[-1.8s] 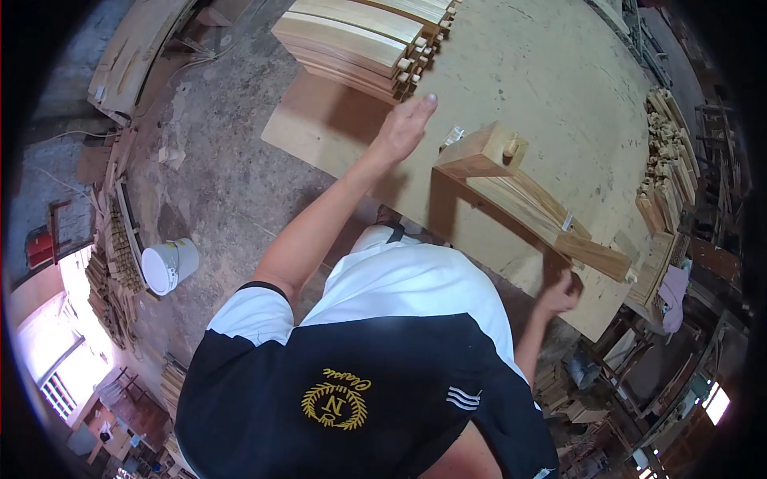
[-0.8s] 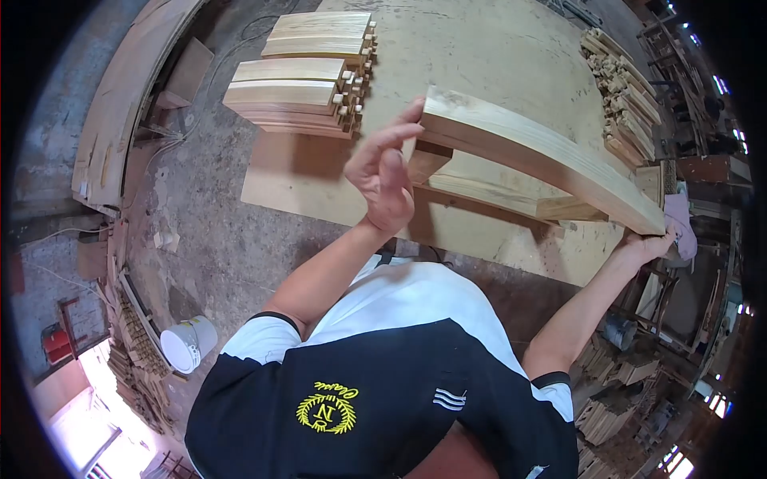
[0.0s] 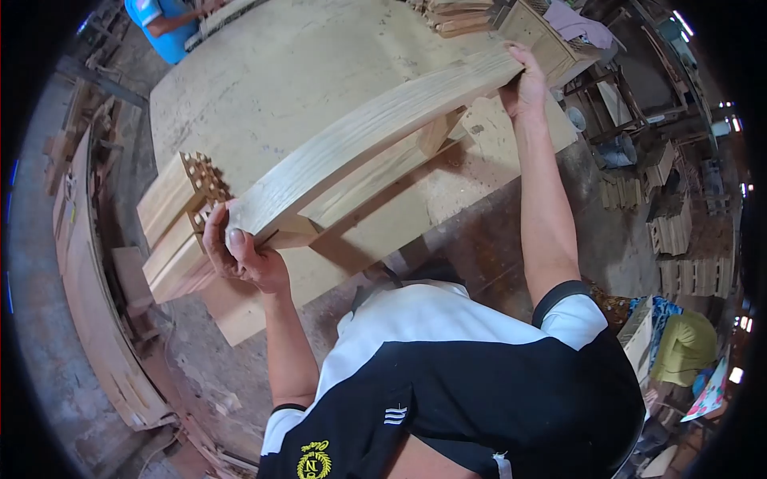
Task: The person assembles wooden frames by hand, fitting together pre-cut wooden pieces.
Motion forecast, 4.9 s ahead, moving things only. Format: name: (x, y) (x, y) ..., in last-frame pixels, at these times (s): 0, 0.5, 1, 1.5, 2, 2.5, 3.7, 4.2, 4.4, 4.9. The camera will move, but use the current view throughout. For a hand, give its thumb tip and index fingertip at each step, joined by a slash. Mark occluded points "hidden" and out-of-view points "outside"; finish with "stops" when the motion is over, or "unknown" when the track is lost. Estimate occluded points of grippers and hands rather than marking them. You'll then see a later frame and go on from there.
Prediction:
long mortised wooden rail: (366, 132) (399, 105) (437, 114) (404, 114) (474, 236) (331, 83) (375, 6) stops
wooden frame with two crosspieces: (374, 182) (374, 182) (375, 183) (381, 183) (401, 173) (306, 55) outside stops
left hand: (231, 231)/(218, 206) (420, 130)/(366, 122) (424, 137)/(370, 131) (398, 106)/(369, 93) (486, 244)/(423, 233) (345, 98)/(313, 100) (441, 106)/(436, 83) stops
right hand: (515, 48)/(506, 41) (513, 72)/(501, 61) (438, 128)/(455, 101) (446, 120)/(450, 107) (481, 204)/(487, 174) (510, 202)/(523, 182) (550, 366)/(553, 374) (549, 367)/(553, 377) (551, 363)/(553, 372) (558, 368)/(560, 378)

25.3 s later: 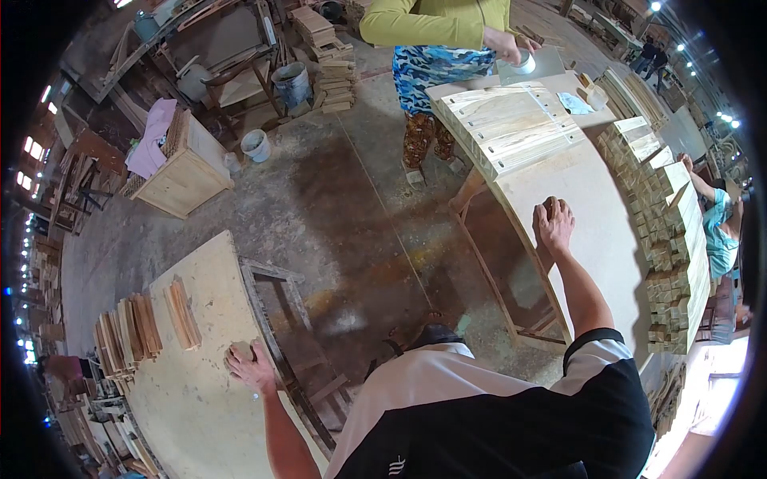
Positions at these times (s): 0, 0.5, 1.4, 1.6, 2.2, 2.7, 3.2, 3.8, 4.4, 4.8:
left hand: (255, 344)/(231, 347) (255, 344)/(231, 346) (255, 344)/(230, 346) (255, 344)/(231, 347) (255, 344)/(231, 347) (255, 344)/(230, 345) (334, 278)/(308, 266) (393, 228)/(386, 213) (382, 152)/(380, 143) (391, 125)/(388, 121)

